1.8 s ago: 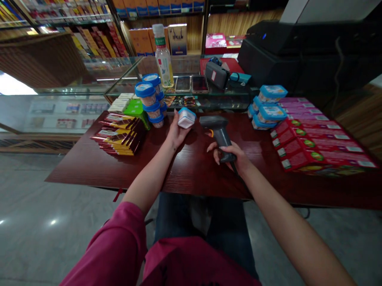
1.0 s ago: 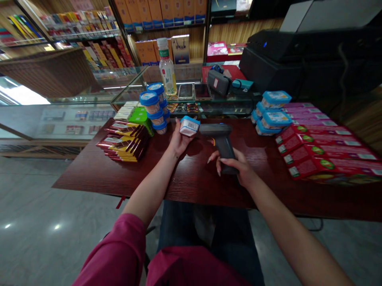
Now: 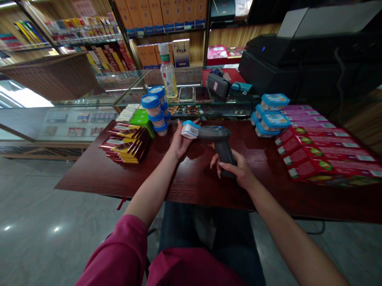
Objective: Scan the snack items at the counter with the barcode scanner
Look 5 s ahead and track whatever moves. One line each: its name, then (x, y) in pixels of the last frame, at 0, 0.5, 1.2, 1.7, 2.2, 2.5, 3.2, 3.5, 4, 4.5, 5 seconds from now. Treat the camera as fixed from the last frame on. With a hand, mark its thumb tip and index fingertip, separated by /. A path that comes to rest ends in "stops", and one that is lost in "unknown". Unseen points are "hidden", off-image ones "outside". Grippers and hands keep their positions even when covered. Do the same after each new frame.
dark gray barcode scanner: (221, 144) (227, 142) (296, 171) (317, 173) (314, 172) (311, 170) (214, 133) (214, 130) (227, 130) (222, 133) (241, 132)
rectangular snack tub with light blue lid: (190, 130) (192, 130) (283, 102) (287, 113) (286, 110) (283, 113) stops
round snack cup with blue lid: (151, 105) (151, 105) (151, 105) (151, 105) (151, 105) (151, 105) (151, 106) (153, 101) (188, 122) (192, 122) (210, 136)
left hand: (180, 118)/(194, 119) (183, 118)/(191, 123) (295, 107)/(281, 106) (291, 121)/(298, 115) (287, 120)/(297, 117) (276, 122)/(288, 106) (158, 111)/(138, 92) (164, 110)/(141, 91) (185, 121)/(188, 122) (190, 120)/(191, 121) (213, 140)/(206, 124)
right hand: (218, 162)/(216, 154) (222, 159)/(221, 154) (283, 183)/(281, 180) (301, 185)/(294, 183) (297, 186)/(293, 183) (298, 183)/(291, 182) (213, 144)/(208, 139) (217, 140)/(211, 133) (232, 140)/(222, 131) (226, 141)/(215, 136) (243, 146)/(235, 139)

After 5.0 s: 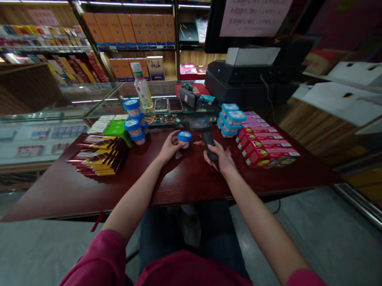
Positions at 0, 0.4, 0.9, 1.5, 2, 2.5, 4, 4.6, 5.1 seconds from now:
dark gray barcode scanner: (207, 134) (254, 144) (275, 149) (249, 142) (191, 133) (190, 136) (211, 134) (259, 145) (270, 146)
round snack cup with blue lid: (184, 140) (226, 144) (235, 138) stops
round snack cup with blue lid: (133, 127) (133, 127) (133, 127) (133, 127) (133, 127) (141, 122) (179, 137) (236, 128) (241, 131)
left hand: (187, 143)/(181, 130) (227, 151)/(224, 138) (233, 145)/(229, 138) (217, 146)/(217, 138) (143, 132)/(128, 121) (145, 128)/(139, 123) (180, 137)/(174, 133) (236, 134)/(237, 126) (241, 134)/(241, 126)
right hand: (208, 145)/(203, 140) (249, 159)/(245, 152) (268, 163)/(257, 157) (247, 157)/(240, 151) (194, 140)/(190, 137) (194, 143)/(188, 141) (212, 145)/(209, 142) (254, 161)/(250, 153) (263, 161)/(257, 155)

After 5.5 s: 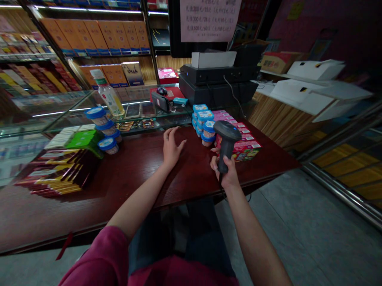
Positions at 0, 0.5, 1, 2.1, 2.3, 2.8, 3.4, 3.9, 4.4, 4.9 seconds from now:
dark gray barcode scanner: (227, 141) (164, 140) (160, 141) (165, 140) (189, 135) (251, 138) (233, 142) (153, 142) (162, 136) (162, 137)
round snack cup with blue lid: (109, 145) (108, 144) (132, 139) (139, 144) (143, 144) (210, 115) (213, 118) stops
round snack cup with blue lid: (97, 116) (97, 116) (97, 116) (97, 116) (97, 116) (97, 116) (97, 116) (97, 117) (99, 116) (134, 127)
left hand: (184, 140)/(179, 128) (115, 148)/(104, 137) (127, 140)/(126, 135) (137, 145)/(134, 137) (142, 143)/(140, 137) (206, 120)/(210, 111) (200, 122)/(203, 105) (102, 122)/(86, 108) (104, 119)/(97, 116) (126, 128)/(134, 129)
right hand: (222, 156)/(218, 151) (165, 146)/(163, 145) (163, 148)/(158, 146) (165, 148)/(163, 147) (187, 144)/(186, 141) (244, 150)/(242, 148) (226, 155)/(224, 150) (157, 147)/(154, 148) (164, 142)/(160, 141) (165, 145)/(160, 144)

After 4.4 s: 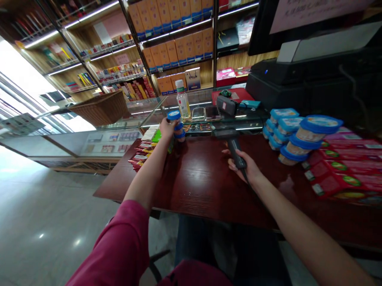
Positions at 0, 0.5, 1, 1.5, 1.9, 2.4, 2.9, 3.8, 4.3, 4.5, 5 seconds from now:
dark gray barcode scanner: (232, 144) (235, 145) (228, 148) (233, 148) (288, 169) outside outside (224, 148) (229, 147) stops
round snack cup with blue lid: (174, 118) (201, 130) (205, 137) (206, 137) (249, 160) (299, 172) (305, 170) stops
round snack cup with blue lid: (178, 129) (178, 129) (178, 129) (178, 129) (178, 129) (178, 129) (178, 129) (178, 127) (188, 129) (202, 135) (207, 138)
left hand: (177, 121)/(172, 118) (195, 130)/(201, 132) (200, 136)/(204, 138) (204, 135)/(205, 138) (252, 169)/(249, 151) (307, 185)/(291, 166) (304, 183)/(289, 163) (185, 132)/(173, 123) (193, 132)/(184, 127) (200, 135)/(195, 131) (206, 138)/(202, 132)
right hand: (235, 150)/(228, 148) (238, 154)/(229, 152) (230, 158)/(224, 151) (235, 156)/(228, 151) (285, 185)/(281, 171) outside (374, 222)/(348, 200) (229, 152)/(219, 152) (233, 152)/(224, 151) (236, 152)/(227, 149) (233, 155)/(225, 151)

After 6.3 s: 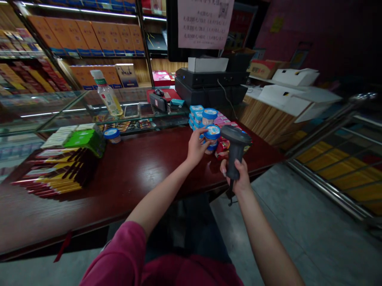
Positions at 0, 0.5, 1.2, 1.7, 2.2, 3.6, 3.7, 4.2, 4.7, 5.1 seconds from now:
dark gray barcode scanner: (236, 146) (237, 144) (154, 136) (153, 135) (152, 137) (174, 143) (192, 148) (256, 143) (244, 142) (227, 137)
round snack cup with blue lid: (112, 136) (112, 136) (113, 133) (127, 136) (131, 134) (144, 137) (157, 138) (217, 124) (218, 126) (210, 126)
left hand: (211, 141)/(208, 132) (212, 144)/(208, 132) (123, 138)/(111, 126) (125, 139)/(125, 131) (124, 134)/(123, 132) (138, 140)/(138, 133) (152, 140)/(151, 133) (213, 128)/(217, 121) (215, 128)/(222, 122) (198, 133)/(200, 119)
right hand: (234, 158)/(227, 154) (235, 156)/(228, 152) (156, 137)/(150, 139) (155, 142)/(149, 141) (153, 147)/(149, 146) (176, 154)/(171, 154) (193, 161)/(186, 161) (248, 156)/(241, 154) (237, 156)/(232, 154) (219, 153)/(216, 150)

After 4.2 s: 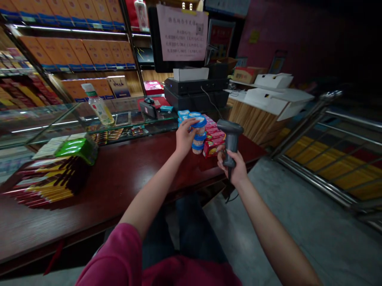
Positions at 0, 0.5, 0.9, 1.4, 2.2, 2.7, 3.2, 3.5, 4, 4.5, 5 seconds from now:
dark gray barcode scanner: (231, 138) (222, 138) (207, 136) (140, 148) (141, 151) (147, 144) (142, 149) (143, 148) (144, 147) (167, 125) (190, 129)
yellow and maroon snack packet: hidden hidden hidden hidden (57, 163) (124, 145) (122, 145) (121, 146) (122, 146) (154, 151) (172, 133)
left hand: (197, 129)/(199, 122) (198, 129)/(204, 124) (184, 135)/(184, 122) (56, 160)/(48, 153) (58, 162)/(66, 156) (121, 146)/(122, 147) (121, 148)/(119, 149) (120, 149)/(117, 151) (120, 150)/(118, 150) (152, 158)/(158, 153) (175, 141)/(175, 133)
right hand: (226, 150)/(221, 149) (217, 151)/(213, 151) (201, 150)/(199, 148) (145, 151)/(137, 153) (144, 155)/(137, 157) (151, 148)/(143, 149) (144, 154)/(139, 155) (145, 152)/(140, 153) (146, 151)/(141, 152) (166, 130)/(163, 127) (189, 142)/(184, 141)

